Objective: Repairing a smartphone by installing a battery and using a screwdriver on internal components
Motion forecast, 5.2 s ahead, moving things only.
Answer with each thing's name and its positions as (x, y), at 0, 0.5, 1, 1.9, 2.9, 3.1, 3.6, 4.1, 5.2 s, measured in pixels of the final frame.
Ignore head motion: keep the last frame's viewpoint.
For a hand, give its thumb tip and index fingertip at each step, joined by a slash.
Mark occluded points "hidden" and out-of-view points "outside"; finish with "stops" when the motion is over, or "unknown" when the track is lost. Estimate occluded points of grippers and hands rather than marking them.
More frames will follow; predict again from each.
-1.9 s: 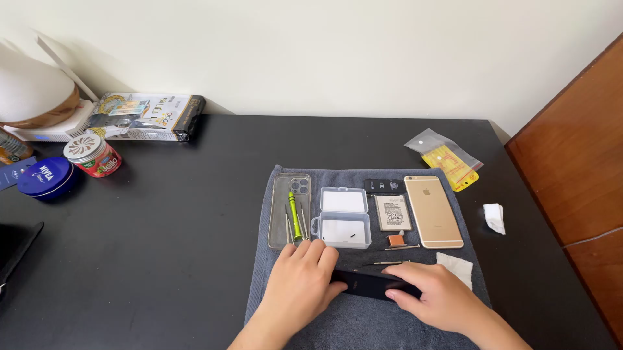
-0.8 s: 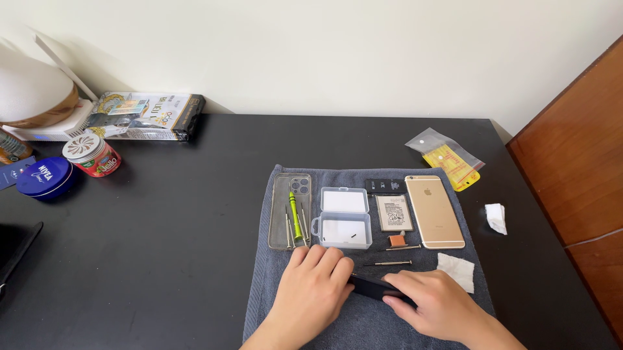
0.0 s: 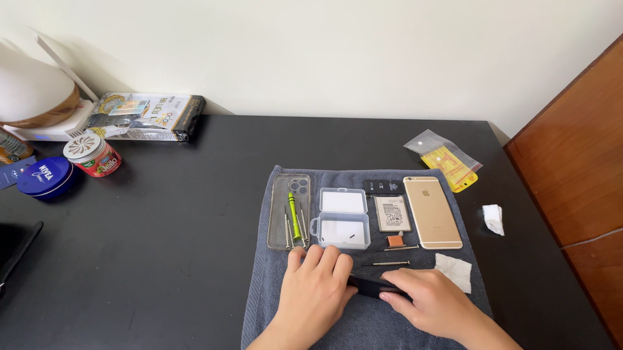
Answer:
black smartphone: (368, 286) (370, 281) (383, 286) (370, 284) (369, 279) (369, 281) (365, 281) (371, 276) (387, 317)
left hand: (353, 289)/(341, 272) (360, 290)/(344, 268) (370, 298)/(359, 278) (362, 284)/(345, 271) (360, 279)/(343, 269) (359, 279)/(345, 270) (358, 280)/(342, 266) (359, 274)/(337, 276) (367, 332)/(394, 299)
right hand: (384, 297)/(384, 286) (386, 294)/(391, 278) (398, 323)/(385, 269) (379, 299)/(373, 276) (383, 295)/(382, 282) (384, 296)/(382, 283) (379, 296)/(378, 285) (383, 292)/(378, 272) (385, 315)/(370, 295)

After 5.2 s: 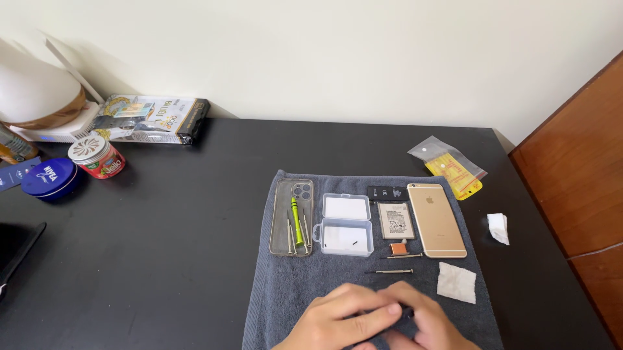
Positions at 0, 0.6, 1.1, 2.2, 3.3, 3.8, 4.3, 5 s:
black smartphone: (391, 329) (377, 341) (371, 324) (378, 332) stops
left hand: (372, 346)/(399, 312) (379, 347)/(371, 349) (329, 344)/(352, 330) (352, 345)/(352, 343) outside/(352, 343) outside/(353, 344) outside/(342, 343) outside/(347, 339)
right hand: (388, 325)/(374, 305) (391, 324)/(386, 324) (386, 329)/(386, 299) (387, 331)/(403, 324) (388, 329)/(397, 320) stops

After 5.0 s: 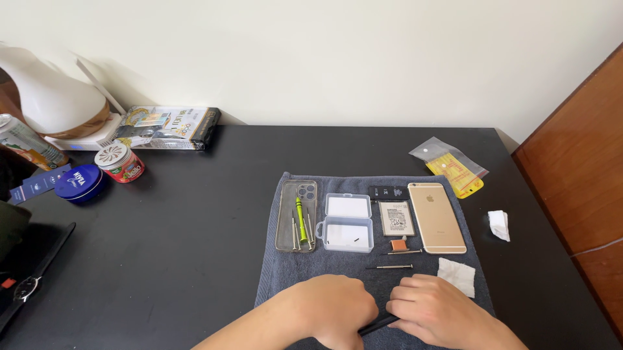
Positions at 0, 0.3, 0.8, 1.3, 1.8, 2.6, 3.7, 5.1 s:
black smartphone: (380, 323) (383, 321) (390, 320) (406, 313) (414, 310) (394, 314) (412, 320) (383, 320)
left hand: (356, 342)/(348, 327) (368, 341)/(353, 324) (384, 337)/(367, 323) (394, 330)/(376, 317) (406, 321)/(393, 311) (360, 329)/(381, 319) (361, 324)/(386, 321) (343, 340)/(353, 331)
right hand: (388, 322)/(398, 314) (388, 323)/(395, 313) (392, 320)/(392, 316) (413, 322)/(407, 311) (415, 316)/(402, 307) (412, 316)/(411, 311) (443, 316)/(447, 310) (409, 319)/(406, 311)

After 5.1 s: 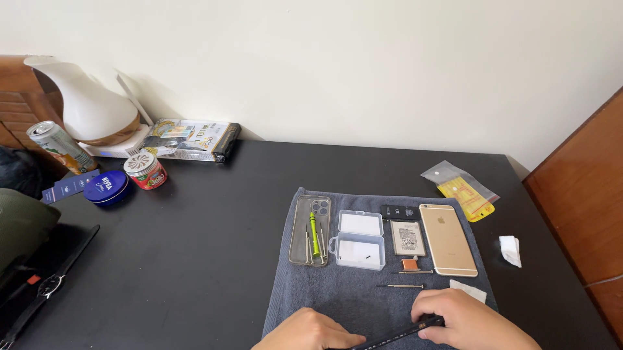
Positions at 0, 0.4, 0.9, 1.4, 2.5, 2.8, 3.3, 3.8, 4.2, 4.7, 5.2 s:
black smartphone: (394, 336) (397, 335) (394, 337) (393, 336) (396, 328) (394, 325) (403, 318) (410, 311) (405, 304) (403, 302) (416, 296)
left hand: outside/(365, 345) outside/(364, 345) outside/(364, 341) (377, 348)/(387, 341) (361, 324)/(370, 332) (380, 329)/(375, 332) (372, 325)/(403, 317) (373, 323)/(412, 276) (383, 317)/(411, 264) (382, 311)/(384, 311) (392, 338)/(407, 260)
right hand: (420, 339)/(417, 330) (419, 339)/(414, 329) (419, 338)/(415, 332) (401, 343)/(407, 331) (400, 337)/(404, 330) (400, 329)/(404, 325) (408, 321)/(394, 305) (418, 310)/(403, 299) (410, 303)/(394, 293) (407, 299)/(390, 279) (424, 285)/(410, 267)

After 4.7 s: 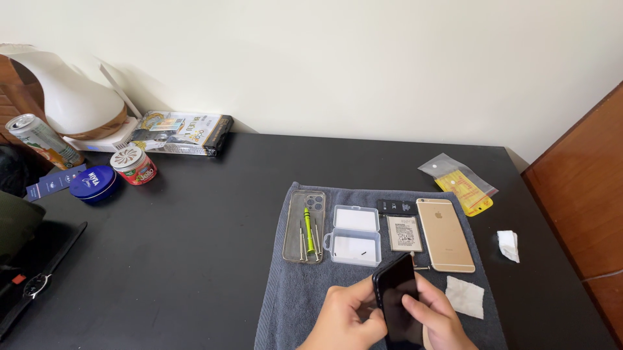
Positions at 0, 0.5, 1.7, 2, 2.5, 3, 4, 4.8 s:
black smartphone: (400, 301) (414, 295) (415, 293) (418, 292) (420, 289) (426, 281) (429, 287) (434, 294)
left hand: (379, 313)/(381, 313) (389, 341)/(405, 259) (392, 348)/(393, 271) (389, 344)/(418, 296) (389, 346)/(409, 287) (393, 338)/(408, 295) (407, 334)/(419, 308) (420, 349)/(434, 326)
right hand: (404, 298)/(387, 277) (422, 283)/(407, 264) (399, 301)/(436, 240) (405, 295)/(437, 240) (408, 289)/(431, 241) (410, 283)/(418, 261) (431, 277)/(408, 273) (453, 292)/(409, 259)

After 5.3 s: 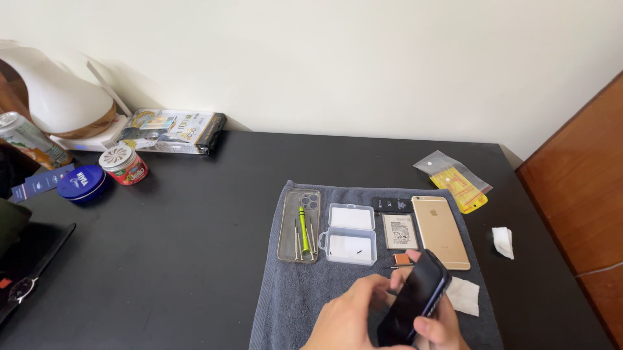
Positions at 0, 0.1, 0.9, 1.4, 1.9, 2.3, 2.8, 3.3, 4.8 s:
black smartphone: (415, 299) (410, 302) (404, 327) (403, 329) (405, 332) (406, 338) (396, 335) stops
dark phone back cover: hidden hidden (403, 323) (402, 327) (403, 330) (405, 329) (406, 314) (397, 284) (296, 335)
left hand: (416, 348)/(388, 284) (402, 339)/(388, 273) (374, 315)/(379, 311) (377, 318)/(376, 316) (376, 314)/(376, 317) (380, 318)/(383, 315) (383, 324)/(377, 319) (365, 278)/(363, 278) (310, 297)/(322, 308)
right hand: (417, 319)/(409, 254) (419, 320)/(412, 256) outside/(393, 296) (417, 349)/(391, 303) (420, 347)/(392, 306) outside/(393, 304) (424, 337)/(400, 300) (430, 291)/(427, 259) (419, 297)/(411, 280)

